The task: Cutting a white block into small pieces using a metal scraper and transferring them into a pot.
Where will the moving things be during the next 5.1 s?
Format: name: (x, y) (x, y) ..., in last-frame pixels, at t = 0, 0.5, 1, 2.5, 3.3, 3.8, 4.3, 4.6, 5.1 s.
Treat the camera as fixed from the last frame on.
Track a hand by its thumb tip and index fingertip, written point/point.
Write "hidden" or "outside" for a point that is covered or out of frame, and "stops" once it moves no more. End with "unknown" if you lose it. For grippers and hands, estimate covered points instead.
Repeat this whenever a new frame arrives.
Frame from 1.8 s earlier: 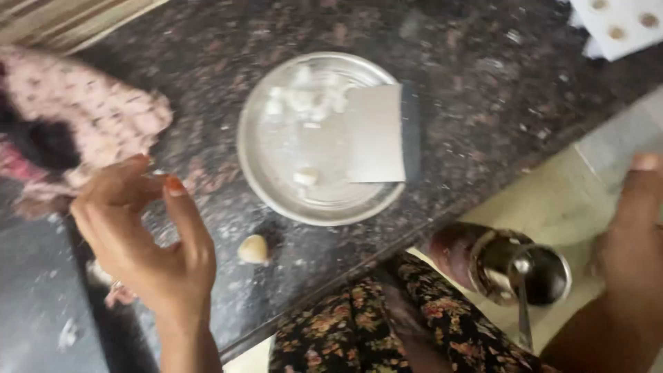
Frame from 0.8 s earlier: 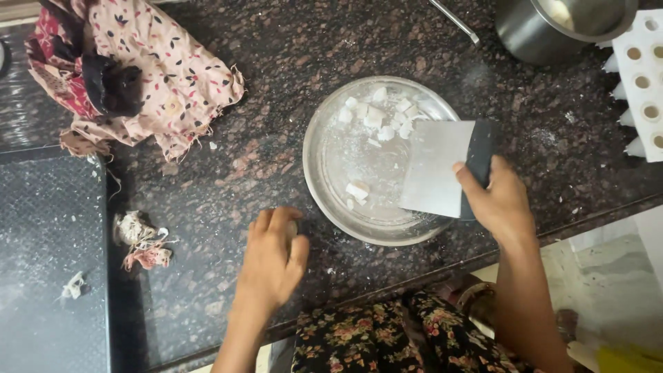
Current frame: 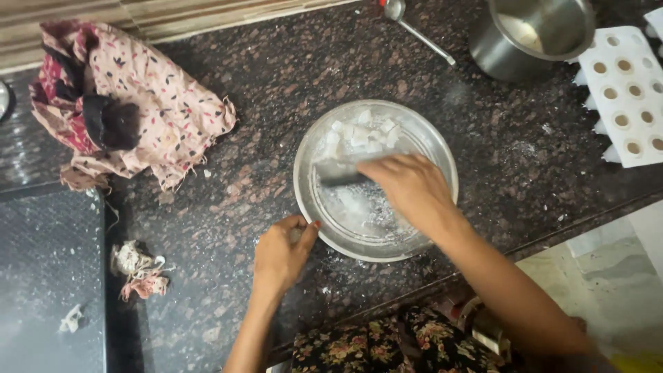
metal scraper with black handle: (352, 173) (439, 126) (451, 159) (411, 152) (441, 137) (450, 134) (453, 131) (403, 155) (403, 155)
small beige cone-shaped lump: (295, 234) (315, 218) (375, 176) (382, 189) stops
left hand: (315, 224)/(307, 229) (326, 220)/(316, 211) (396, 176)/(379, 167) (387, 200)/(381, 186) (387, 200)/(379, 186) stops
right hand: (382, 172)/(361, 164) (451, 143)/(454, 118) (463, 166)/(465, 156) (423, 174)/(436, 165) (457, 147)/(473, 123) (457, 150)/(475, 133) (453, 142)/(471, 129) (415, 176)/(424, 163) (414, 173)/(430, 157)

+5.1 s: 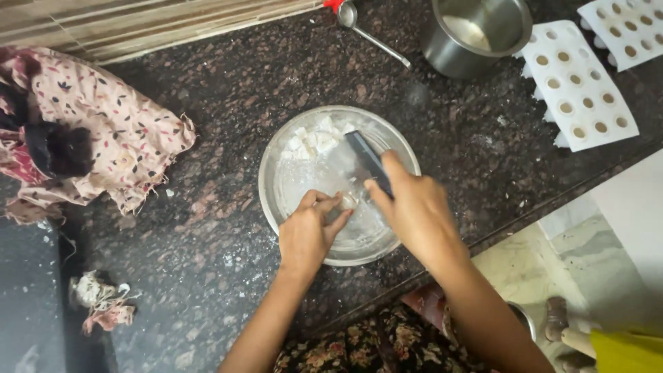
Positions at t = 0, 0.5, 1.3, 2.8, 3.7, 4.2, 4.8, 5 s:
metal scraper with black handle: (360, 169) (356, 170) (383, 146) (383, 145) (361, 165) (355, 172) (358, 166) (390, 152)
right hand: (371, 186)/(385, 168) (362, 186)/(375, 156) (388, 156)/(406, 147) (383, 168)/(401, 157) (367, 182)/(380, 168) (362, 187)/(374, 174) (367, 184)/(377, 173) (390, 164)/(411, 153)

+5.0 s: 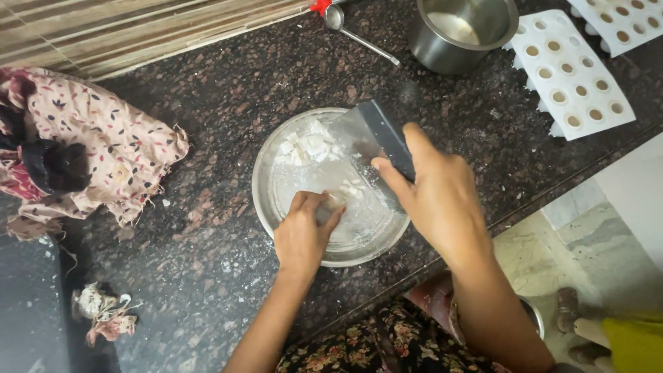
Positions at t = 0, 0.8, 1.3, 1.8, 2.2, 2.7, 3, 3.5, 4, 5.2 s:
metal scraper with black handle: (375, 150) (361, 153) (338, 155) (357, 131) (355, 142) (357, 146) (327, 177) (331, 171) (335, 157) (326, 174)
right hand: (375, 162)/(395, 150) (359, 167)/(376, 152) (341, 162)/(354, 144) (351, 154)/(375, 148) (357, 154)/(377, 150) (357, 162)/(373, 152) (338, 191)/(345, 169) (340, 188)/(351, 174) (347, 176)/(360, 157) (338, 189)/(346, 162)

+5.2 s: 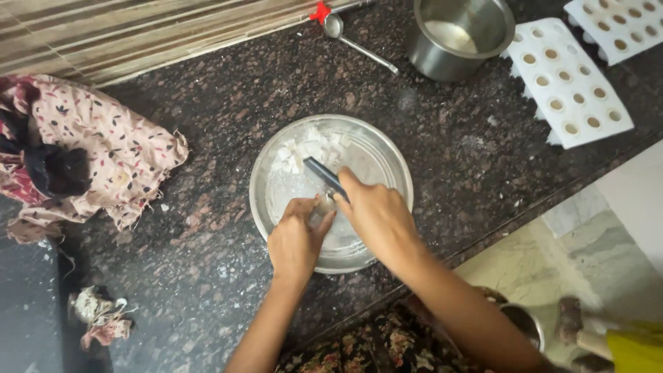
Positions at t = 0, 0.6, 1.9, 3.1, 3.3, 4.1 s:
metal scraper with black handle: (328, 181) (358, 164) (323, 174) (317, 173) (337, 142) (327, 132)
small beige cone-shaped lump: (324, 205) (313, 203) stops
left hand: (333, 213)/(318, 202) (315, 220)/(320, 195) (300, 209)/(306, 197) (298, 208)/(304, 197) (301, 206)/(303, 198) (309, 203)/(301, 203)
right hand: (340, 196)/(348, 169) (363, 177)/(377, 158) (325, 184)/(341, 155) (321, 188)/(334, 159) (339, 155)/(355, 147) (329, 146)/(349, 136)

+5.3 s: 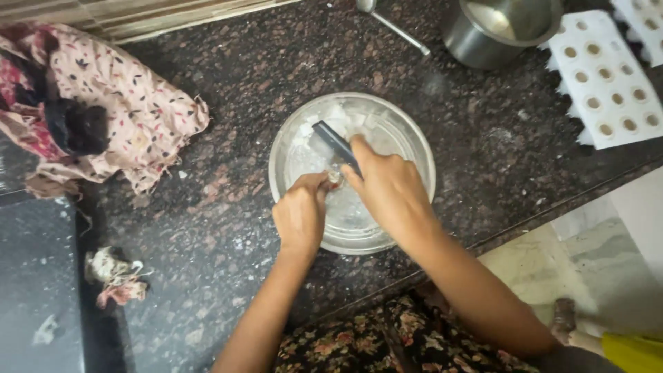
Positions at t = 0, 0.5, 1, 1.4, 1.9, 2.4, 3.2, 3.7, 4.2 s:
metal scraper with black handle: (338, 151) (353, 174) (345, 169) (339, 165) (349, 169) (347, 170) (311, 175) (350, 159) (346, 159)
left hand: (323, 186)/(324, 179) (347, 86)/(318, 53) (361, 114)/(343, 132) (339, 128)/(325, 139) (350, 126)/(336, 135) (345, 128)/(331, 137) (312, 135)/(295, 151) (333, 125)/(314, 135) (300, 129)/(288, 109)
right hand: (344, 168)/(354, 143) (345, 181)/(351, 147) (340, 178)/(357, 172) (337, 176)/(344, 165) (345, 179)/(364, 173) (339, 181)/(365, 176) (325, 184)/(332, 184) (354, 168)/(368, 170) (357, 170)/(370, 162)

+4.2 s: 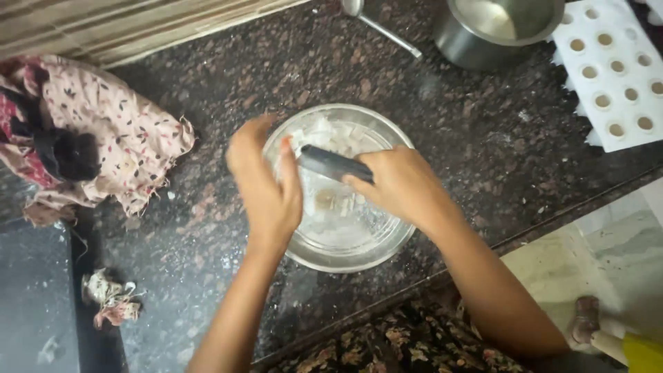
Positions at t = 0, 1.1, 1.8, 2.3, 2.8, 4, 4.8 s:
metal scraper with black handle: (337, 170) (349, 183) (352, 200) (338, 181) (363, 189) (355, 198) (348, 194)
small beige cone-shaped lump: (324, 200) (324, 200) (324, 200) (324, 200) (322, 222) (316, 220) (321, 218)
left hand: (286, 143)/(274, 122) (332, 142)/(340, 117) (340, 158)/(356, 175) (308, 152)/(316, 127) (335, 220)/(320, 213) (326, 228)/(305, 211) (325, 226)/(316, 202)
right hand: (348, 182)/(362, 172) (353, 200)/(357, 169) (357, 217)/(358, 180) (349, 197)/(349, 175) (369, 199)/(381, 183) (361, 208)/(375, 193) (354, 205)/(367, 190)

